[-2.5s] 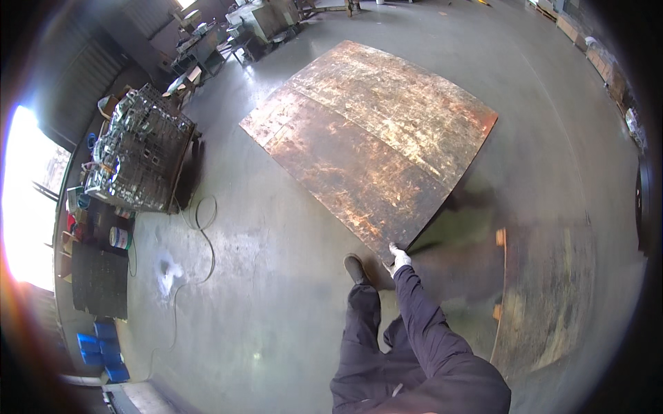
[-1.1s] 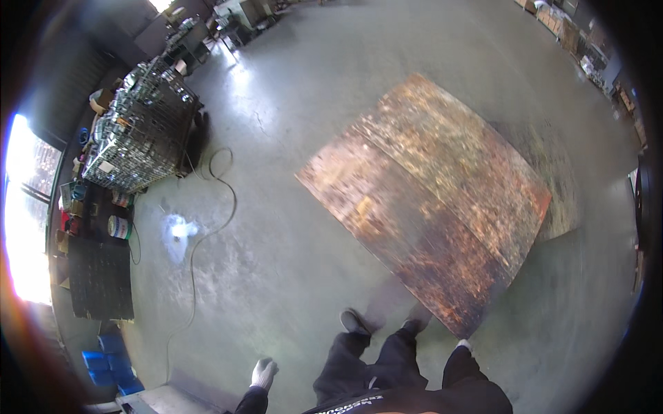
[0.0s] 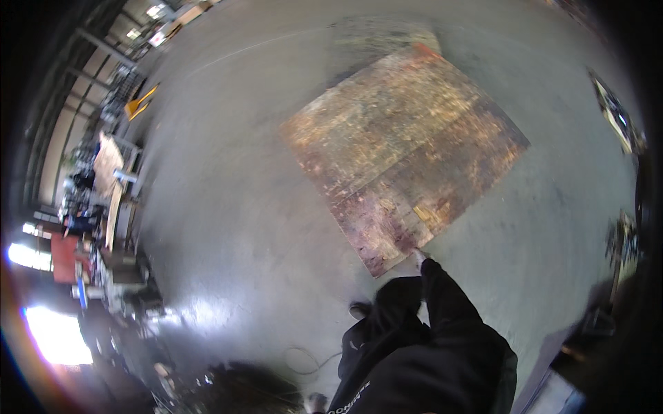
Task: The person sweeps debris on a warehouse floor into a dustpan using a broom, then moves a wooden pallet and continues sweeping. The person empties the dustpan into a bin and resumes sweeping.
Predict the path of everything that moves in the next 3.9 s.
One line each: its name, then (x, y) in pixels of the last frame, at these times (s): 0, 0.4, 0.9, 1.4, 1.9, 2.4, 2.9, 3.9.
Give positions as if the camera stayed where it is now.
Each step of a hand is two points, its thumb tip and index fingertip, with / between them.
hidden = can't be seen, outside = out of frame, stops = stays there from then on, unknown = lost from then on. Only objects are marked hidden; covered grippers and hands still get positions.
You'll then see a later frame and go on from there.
wooden crate with worn plywood top: (402, 153) (403, 164) (405, 165) (386, 158) (393, 162) (389, 161) (393, 169) (390, 185)
left hand: (310, 391)/(315, 394) (228, 274)/(227, 273) (284, 174)/(285, 178) (289, 153)/(298, 157) (300, 156)/(305, 158) (306, 150)/(317, 151) (302, 151)/(310, 155) (303, 150)/(309, 154)
right hand: (412, 248)/(415, 254) (400, 286)/(397, 298) (376, 270)/(363, 277) (367, 279)/(372, 280) (372, 272)/(380, 270) (382, 265)/(386, 274) (379, 264)/(379, 279) (383, 290)/(375, 293)

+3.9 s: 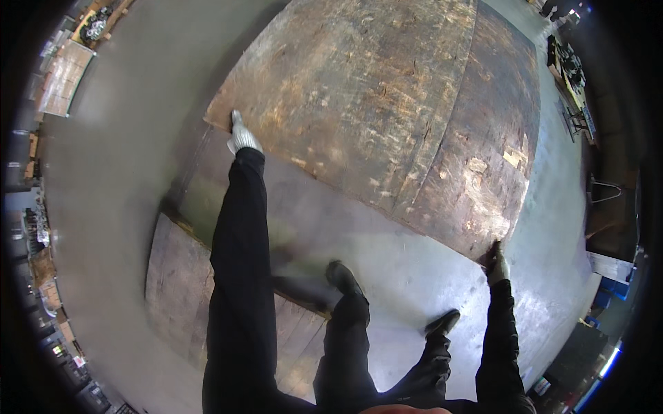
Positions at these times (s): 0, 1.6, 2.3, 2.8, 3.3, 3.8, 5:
wooden crate with worn plywood top: (399, 109) (353, 64) stops
left hand: (228, 116)/(235, 122) outside/(403, 412) outside outside (298, 412)/(306, 403) (267, 362)/(281, 356) (334, 158)/(339, 154)
right hand: (498, 240)/(492, 250) (534, 244)/(539, 252) (412, 299)/(424, 299) (317, 190)/(318, 184) (216, 147)/(224, 148) (162, 104)/(163, 101) (122, 208)/(124, 209)

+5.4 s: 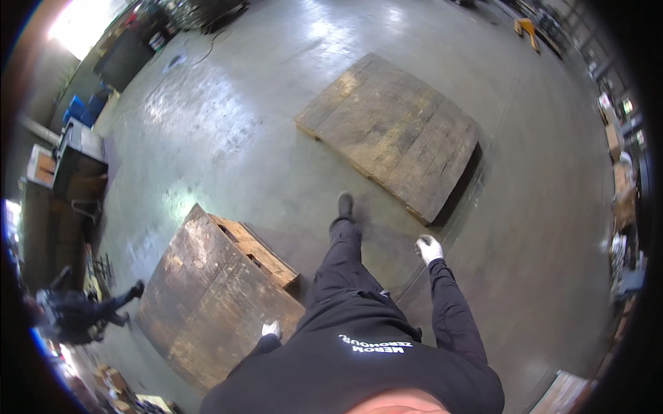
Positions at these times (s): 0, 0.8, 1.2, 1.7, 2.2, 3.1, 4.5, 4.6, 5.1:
wooden crate with worn plywood top: (212, 300) (212, 300) (212, 300) (197, 301) (208, 295) (289, 365) stops
left hand: (277, 319)/(275, 323) (275, 278)/(278, 280) (343, 307)/(355, 301) (313, 324)/(312, 319) (312, 327)/(309, 324) (307, 299)/(322, 291) (135, 234)/(143, 249) (118, 244)/(123, 254) (101, 227)/(107, 239)
right hand: (420, 240)/(421, 236) (307, 163)/(308, 164) (252, 184)/(257, 182) (201, 209)/(207, 211) (199, 213)/(203, 213) (217, 188)/(213, 189) (161, 129)/(162, 129) (154, 134)/(159, 134) (106, 161)/(109, 161)

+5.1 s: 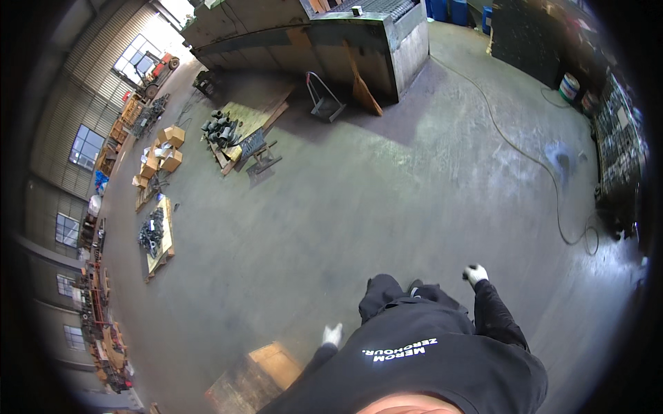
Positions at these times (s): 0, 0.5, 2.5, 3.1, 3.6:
straw broom with yellow handle: (360, 85) (360, 85) (390, 97) (300, 235) (320, 248)
long-handled metal dustpan: (325, 105) (325, 105) (322, 101) (333, 101) (407, 127)
left hand: (341, 323)/(327, 325) (317, 213)/(303, 221) (306, 87)/(309, 91) (331, 74)/(332, 81) (411, 93)/(409, 101)
right hand: (466, 268)/(466, 268) (450, 209)/(453, 207) (380, 74)/(384, 76) (289, 180)/(285, 181) (314, 198)/(313, 201)

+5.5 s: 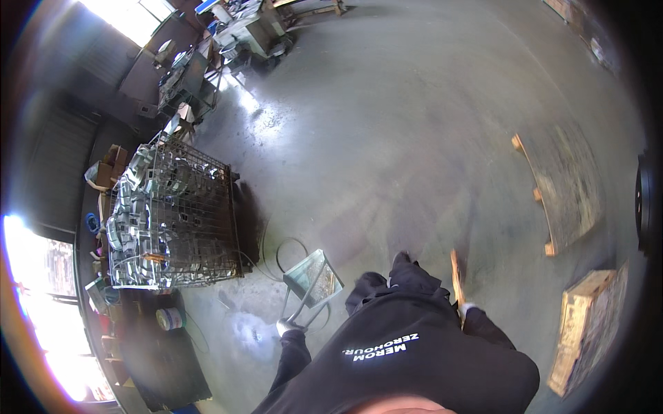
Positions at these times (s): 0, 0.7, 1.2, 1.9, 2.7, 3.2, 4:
straw broom with yellow handle: (457, 282) (406, 135) (383, 81) (304, 21) (300, 37) (289, 39) (292, 52)
long-handled metal dustpan: (312, 282) (290, 193) (274, 120) (279, 74) (297, 49) (338, 54) (342, 55)
left hand: (286, 318)/(293, 319) (263, 205)/(271, 206) (250, 137)/(259, 140) (265, 83)/(271, 82) (310, 31)/(313, 31) (354, 33)/(357, 35) (365, 29)/(367, 29)
right hand: (457, 307)/(457, 311) (416, 166)/(420, 172) (386, 94)/(393, 96) (322, 16)/(325, 15) (318, 27)/(314, 30) (309, 33)/(305, 34) (313, 41)/(307, 44)

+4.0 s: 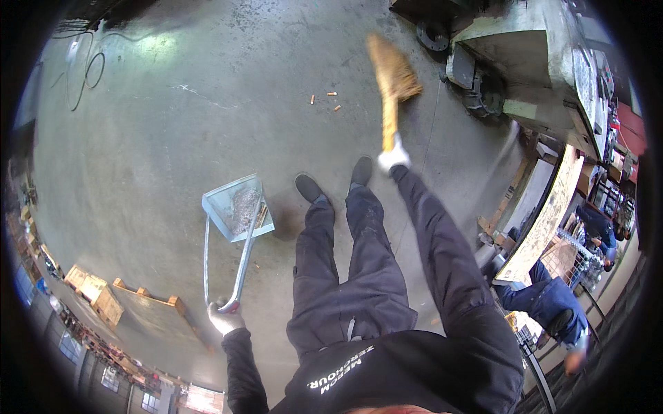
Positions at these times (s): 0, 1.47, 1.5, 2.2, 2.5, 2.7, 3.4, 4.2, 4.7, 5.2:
straw broom with yellow handle: (392, 91) (402, 63) (407, 51) outside outside outside outside hidden hidden hidden
long-handled metal dustpan: (237, 211) (224, 232) (225, 229) (259, 161) (260, 109) (244, 71) outside outside outside outside
left hand: (216, 303)/(217, 302) (216, 305)/(220, 302) (221, 306)/(222, 303) (231, 270)/(240, 272) (216, 211)/(231, 214) (197, 157)/(209, 166) outside unknown
right hand: (385, 155)/(397, 136) (405, 146)/(422, 121) (408, 126)/(424, 106) (399, 43)/(403, 24) outside outside outside unknown

